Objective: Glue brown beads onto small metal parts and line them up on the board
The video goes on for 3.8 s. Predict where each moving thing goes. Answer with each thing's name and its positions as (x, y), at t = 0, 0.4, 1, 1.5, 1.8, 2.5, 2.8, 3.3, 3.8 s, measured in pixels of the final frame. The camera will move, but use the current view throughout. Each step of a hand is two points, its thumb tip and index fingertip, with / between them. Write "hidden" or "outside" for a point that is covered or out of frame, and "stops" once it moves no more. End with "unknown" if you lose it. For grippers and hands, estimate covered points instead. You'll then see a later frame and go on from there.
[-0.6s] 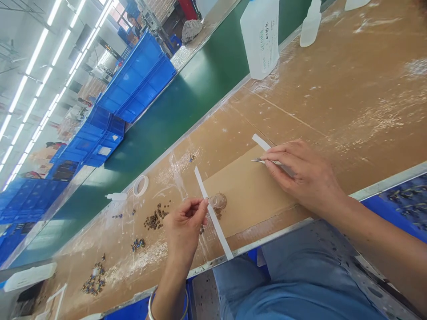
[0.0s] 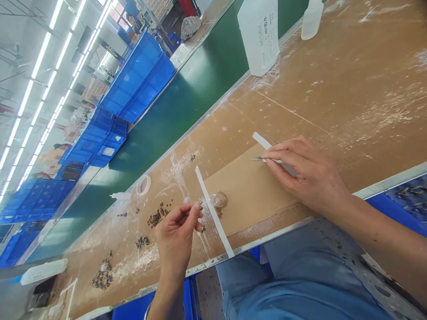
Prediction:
white-handled tweezers: (275, 161) (267, 164) (267, 166) (267, 166) (266, 166) stops
small metal part: (201, 208) (187, 238) (185, 237) (184, 236) (186, 234) (190, 236) (188, 234) (190, 234) (185, 232)
left hand: (200, 204)/(200, 209) (186, 238)/(186, 241) (180, 235)/(181, 239) (177, 235)/(179, 237) (179, 233)/(181, 235) (185, 231)/(187, 239) (186, 230)/(186, 238) (187, 229)/(187, 237) (181, 232)/(182, 235)
right hand: (271, 160)/(262, 160) (267, 164)/(261, 163) (264, 166)/(262, 162) (264, 168)/(263, 164) (264, 168)/(263, 163) (264, 167)/(263, 163) (264, 166)/(262, 162) stops

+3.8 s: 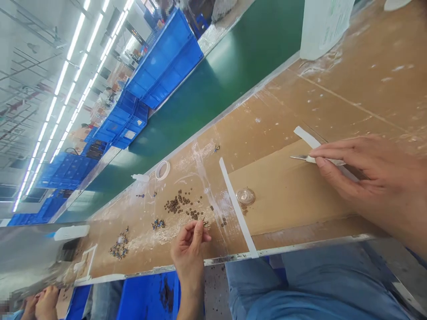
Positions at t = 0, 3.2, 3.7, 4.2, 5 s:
white-handled tweezers: (316, 160) hidden hidden hidden (325, 160)
small metal part: (204, 221) (227, 154) stops
small metal part: hidden hidden (151, 233) (200, 219) (228, 201)
left hand: (202, 221)/(201, 224) (155, 231)/(158, 223) (152, 231)/(153, 232) (199, 222)/(199, 217) (229, 201)/(224, 199)

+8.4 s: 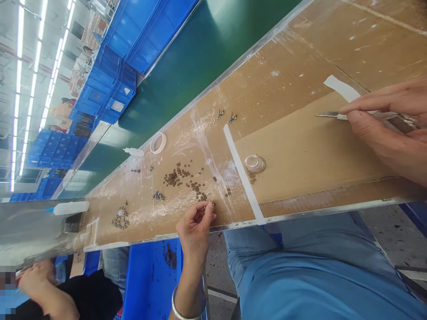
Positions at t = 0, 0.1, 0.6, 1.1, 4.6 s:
small metal part: (213, 204) (213, 203) (213, 202) (200, 160) (212, 130)
left hand: (213, 204)/(211, 205) (214, 204)/(211, 205) (215, 203)/(214, 205) (200, 158)/(199, 162) (202, 185)/(200, 186)
right hand: (349, 116)/(338, 108) (349, 116)/(339, 108) (351, 113)/(339, 110) (357, 110)/(344, 110) (341, 118)/(331, 121)

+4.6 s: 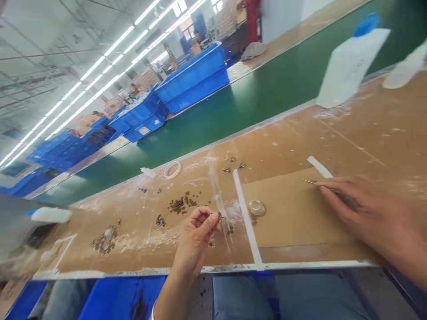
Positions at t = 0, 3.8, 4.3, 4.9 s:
small metal part: (220, 216) (212, 243) (212, 239) (213, 239)
left hand: (217, 215)/(214, 216) (212, 242)/(211, 243) stops

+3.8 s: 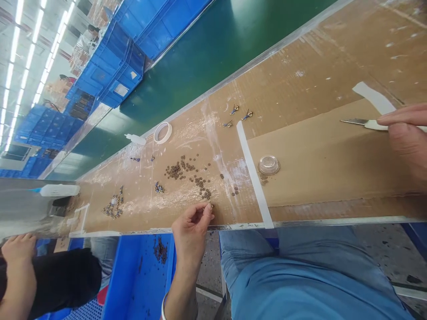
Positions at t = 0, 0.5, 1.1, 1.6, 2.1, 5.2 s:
small metal part: (212, 206) (211, 203) (211, 203) (234, 232) (250, 243) (246, 125)
left hand: (212, 205)/(211, 206) (212, 205)/(212, 206) (213, 205)/(213, 207) (235, 238)/(230, 233) (247, 250)/(251, 251) (165, 184)/(169, 187)

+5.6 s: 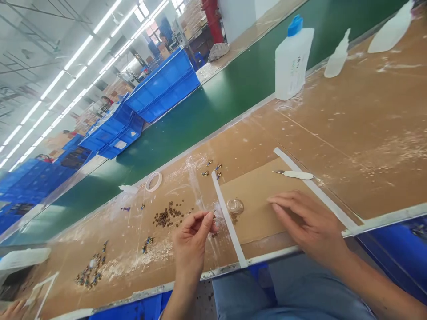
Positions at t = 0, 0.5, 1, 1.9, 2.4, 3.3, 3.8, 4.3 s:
small metal part: (213, 215) (229, 202) (231, 203) (184, 255) (182, 257) (195, 252) (197, 249) (199, 246)
left hand: (213, 213)/(212, 213) (228, 203)/(228, 205) (230, 202)/(229, 205) (183, 255)/(182, 255) (178, 256)/(179, 255) (193, 251)/(195, 254) (197, 246)/(196, 251) (199, 247)/(199, 251)
right hand: (277, 204)/(268, 202) (278, 203)/(270, 201) (279, 202)/(271, 200) (219, 255)/(214, 258) (198, 243)/(199, 250) (218, 257)/(209, 259) (220, 255)/(213, 258) (219, 255)/(215, 258)

